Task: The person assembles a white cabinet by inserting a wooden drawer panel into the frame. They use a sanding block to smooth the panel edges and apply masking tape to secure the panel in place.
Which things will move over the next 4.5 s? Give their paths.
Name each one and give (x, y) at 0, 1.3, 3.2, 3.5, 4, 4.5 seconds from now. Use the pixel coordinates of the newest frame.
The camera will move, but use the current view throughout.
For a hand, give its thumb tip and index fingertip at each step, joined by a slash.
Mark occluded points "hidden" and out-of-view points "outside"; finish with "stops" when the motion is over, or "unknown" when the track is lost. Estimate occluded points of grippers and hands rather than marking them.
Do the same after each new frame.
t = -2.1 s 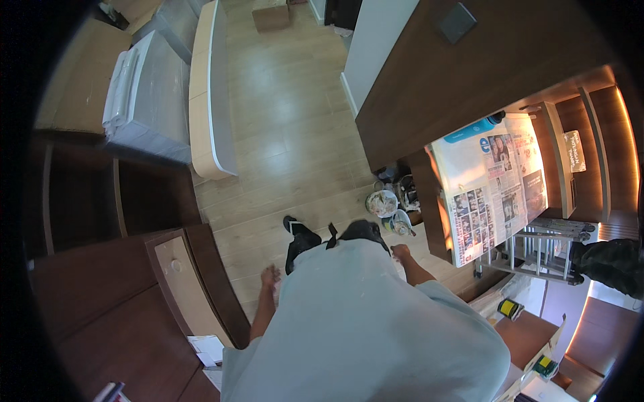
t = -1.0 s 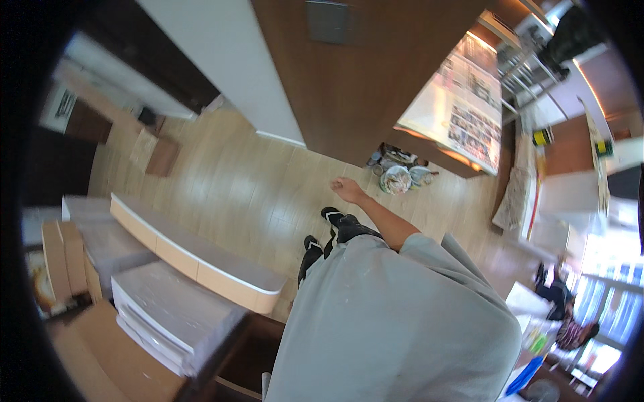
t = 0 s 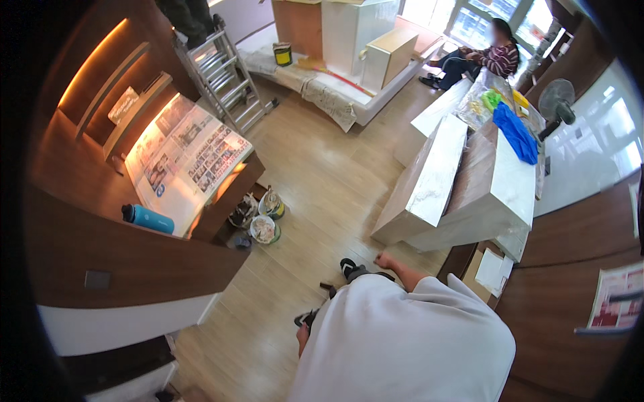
thin paintbrush: hidden hidden (255, 212) (254, 213) (270, 214) (298, 277)
left hand: (309, 321)/(304, 325) (303, 276)/(314, 278) (345, 204)/(354, 228) (349, 204)/(357, 227) (346, 228)/(358, 235) (313, 302)/(310, 298)
right hand: (373, 263)/(376, 262) (318, 200)/(322, 200) (254, 214)/(260, 210) (253, 211)/(256, 207) (280, 210)/(278, 213) (286, 248)/(290, 256)

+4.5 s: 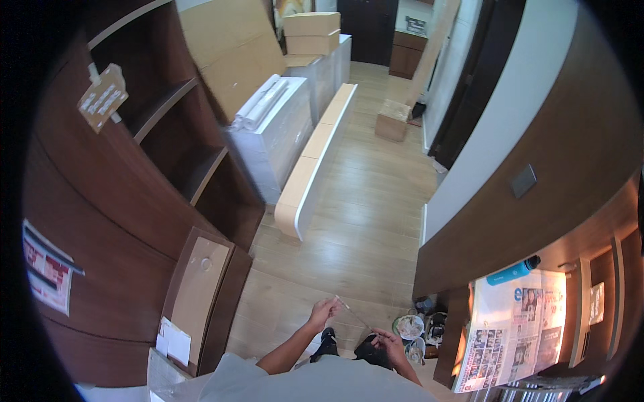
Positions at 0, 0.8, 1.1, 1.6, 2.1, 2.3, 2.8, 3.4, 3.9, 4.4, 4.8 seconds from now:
thin paintbrush: (357, 317) (362, 243) (347, 220) (312, 170) (277, 174) (266, 197) (274, 316) (308, 390) outside (377, 351) (377, 268)
left hand: (334, 299)/(338, 301) (320, 230)/(324, 229) (307, 213)/(312, 212) (277, 176)/(282, 178) (260, 202)/(262, 201) (260, 229)/(262, 227) (296, 349)/(289, 351) outside outside (403, 235)/(403, 247) (342, 161)/(344, 167)
right hand: (379, 337)/(372, 332) (395, 253)/(384, 249) (384, 223)/(373, 222) (346, 157)/(328, 163) (274, 167)/(272, 182) (259, 190)/(262, 204) (261, 314)/(272, 325) (296, 390)/(309, 395) outside (387, 337)/(384, 327) (376, 261)/(373, 262)

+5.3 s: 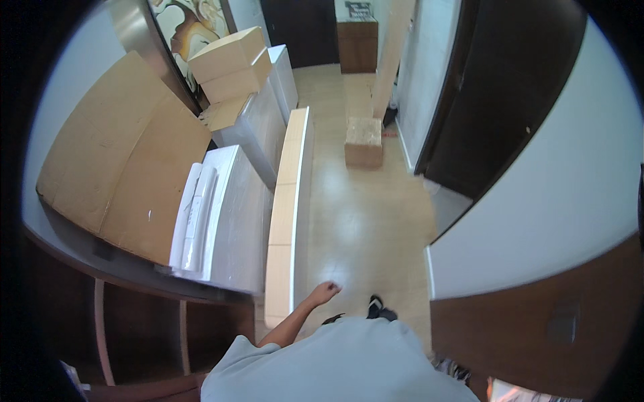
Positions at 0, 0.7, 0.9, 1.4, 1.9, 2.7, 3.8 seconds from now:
thin paintbrush: (408, 304) (416, 201) (401, 211) (376, 171) (364, 98) hidden (341, 60)
left hand: (339, 288)/(336, 291) (303, 276)/(302, 286) (298, 189)/(296, 197) (295, 166)/(294, 174) (292, 138)/(291, 144) (294, 61)/(289, 60) (311, 54)/(304, 51)
right hand: (404, 350)/(404, 352) (410, 202)/(414, 208) (393, 218)/(399, 223) (376, 180)/(381, 183) (356, 100)/(356, 102) (363, 102)/(365, 104) (343, 63)/(346, 64)

